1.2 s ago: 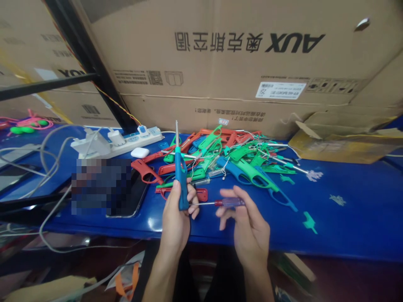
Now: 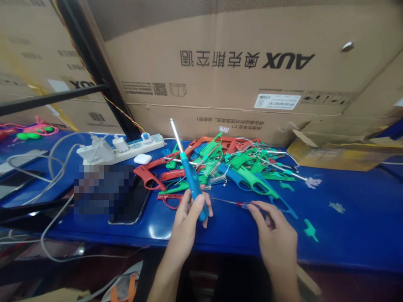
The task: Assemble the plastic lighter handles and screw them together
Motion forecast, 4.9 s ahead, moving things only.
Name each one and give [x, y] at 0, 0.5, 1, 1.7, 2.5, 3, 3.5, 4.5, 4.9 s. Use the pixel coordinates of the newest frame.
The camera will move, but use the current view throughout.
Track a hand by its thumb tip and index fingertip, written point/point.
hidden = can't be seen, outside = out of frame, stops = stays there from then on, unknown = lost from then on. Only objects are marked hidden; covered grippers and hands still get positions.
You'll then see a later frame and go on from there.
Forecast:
blue utility lighter: [190, 174] [259, 196] [275, 188] [265, 188] [285, 183] hidden hidden hidden hidden
left hand: [204, 192]/[206, 187] [238, 234]/[239, 207] [229, 217]/[236, 207] [230, 217]/[236, 207] [231, 216]/[235, 208] [229, 214]/[235, 208] [230, 217]/[235, 206] [225, 212]/[227, 200] [216, 149]/[215, 145]
right hand: [250, 204]/[251, 205] [231, 211]/[229, 201] [270, 201]/[274, 217] [269, 205]/[270, 204] [285, 198]/[286, 196] unknown

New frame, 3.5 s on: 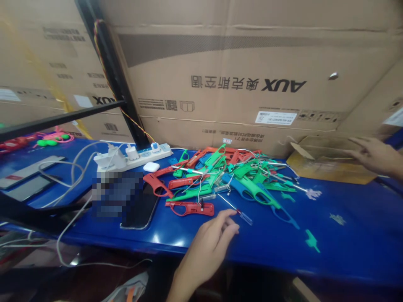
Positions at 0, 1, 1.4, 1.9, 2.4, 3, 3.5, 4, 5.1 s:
green lighter handle shell: [215, 157] [215, 157] [215, 157] [222, 150] [229, 172] [227, 227] stops
metal nozzle tube with green collar and wires: hidden hidden hidden hidden hidden hidden hidden [188, 168] [189, 194]
left hand: [235, 224]/[240, 215] [230, 219]/[231, 208] [221, 160]/[220, 156] [224, 149]/[220, 143] [221, 166]/[207, 147] [207, 216]/[208, 202] [208, 170]/[207, 172] [193, 176]/[195, 179] [198, 204]/[195, 199]
right hand: [361, 124]/[346, 140] [237, 223]/[232, 214] [233, 224]/[231, 213] [237, 221]/[231, 213] [254, 218]/[259, 197] [232, 233]/[227, 230] [231, 251]/[234, 246] [230, 254]/[234, 250] [332, 220]/[336, 228]

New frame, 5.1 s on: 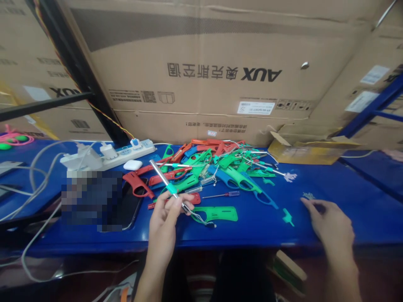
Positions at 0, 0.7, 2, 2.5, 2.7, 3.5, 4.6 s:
metal nozzle tube with green collar and wires: [171, 189] [174, 197] [167, 198] [174, 201] [180, 202] [183, 205] [186, 213]
left hand: [180, 198]/[179, 194] [187, 198]/[188, 196] [183, 194]/[181, 194] [191, 195]/[185, 199] [197, 197]/[190, 200] [198, 198]/[193, 204] [203, 207]/[198, 210]
right hand: [303, 197]/[307, 204] [212, 216]/[208, 222] [217, 210]/[216, 203] [222, 208]/[217, 205] [222, 208]/[217, 211] [221, 210]/[215, 211] [223, 210]/[221, 212]

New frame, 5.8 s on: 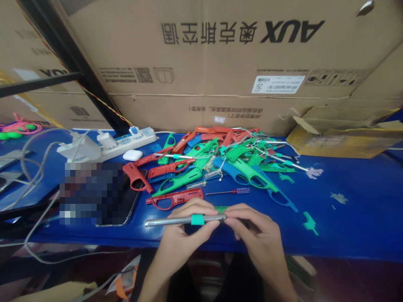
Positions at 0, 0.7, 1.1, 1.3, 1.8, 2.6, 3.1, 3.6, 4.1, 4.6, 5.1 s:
metal nozzle tube with green collar and wires: [197, 220] [198, 222] [194, 239] [176, 242] [167, 225] [169, 215] [173, 211] [173, 214] [172, 215] [174, 216] [176, 217]
left hand: [216, 220]/[220, 217] [218, 224]/[223, 219] [170, 218]/[177, 192] [177, 248]/[190, 221] [172, 229]/[186, 215] [179, 215]/[187, 204] [180, 215]/[189, 205] [179, 217]/[187, 207] [180, 216]/[188, 206] [184, 217]/[192, 207] [186, 219]/[192, 212]
right hand: [226, 218]/[223, 221] [224, 221]/[223, 219] [220, 231]/[217, 232] [207, 235]/[201, 237] [215, 235]/[218, 200] [222, 212]/[216, 202] [226, 219]/[219, 209] [225, 221]/[219, 210] [223, 224]/[216, 213] [218, 229]/[209, 215] [220, 222]/[222, 216]

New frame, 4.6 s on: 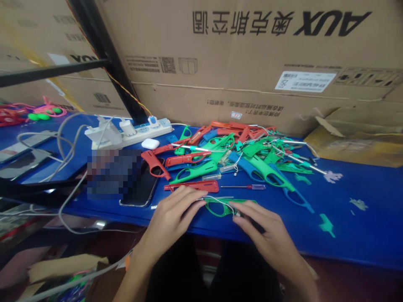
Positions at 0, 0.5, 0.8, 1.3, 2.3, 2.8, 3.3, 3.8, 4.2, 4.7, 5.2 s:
metal nozzle tube with green collar and wires: [192, 202] [194, 204] [194, 203] [193, 202] [190, 197] [201, 205] [204, 208] [204, 215] [204, 215] [204, 221] [202, 213]
left hand: [201, 204]/[210, 195] [203, 206]/[210, 200] [203, 206]/[210, 200] [202, 206]/[209, 199] [212, 203]/[213, 192] [228, 209]/[236, 203] [230, 207]/[231, 204] [231, 216]/[234, 215] [229, 217]/[233, 214] [230, 224]/[236, 223] [230, 231]/[232, 203]
right hand: [234, 218]/[225, 205] [236, 212]/[237, 207] [237, 213]/[233, 210] [242, 210]/[232, 206] [241, 209]/[235, 208] [244, 210]/[237, 210] [247, 209]/[243, 211] [255, 206]/[251, 206] [245, 219]/[242, 208] [250, 221]/[245, 221] [247, 218]/[243, 215]

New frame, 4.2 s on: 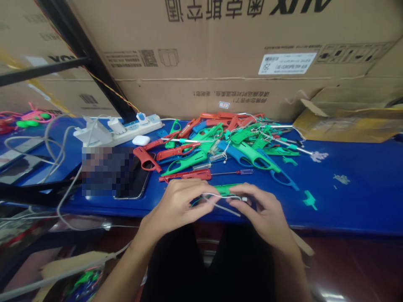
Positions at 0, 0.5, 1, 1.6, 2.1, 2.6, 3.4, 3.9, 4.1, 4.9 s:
left hand: [216, 200]/[219, 197] [216, 206]/[221, 205] [217, 212]/[218, 187] [202, 199]/[210, 191] [198, 200]/[205, 190] [202, 200]/[210, 195] [203, 202]/[211, 197] [209, 204]/[209, 197] [210, 204]/[209, 199] [214, 200]/[211, 193]
right hand: [231, 201]/[228, 191] [235, 202]/[230, 202] [233, 200]/[229, 197] [245, 190]/[240, 190] [249, 187]/[243, 192] [251, 186]/[246, 193] [250, 187]/[246, 193] [248, 187]/[244, 194] [248, 187]/[245, 192] [245, 190]/[243, 192]

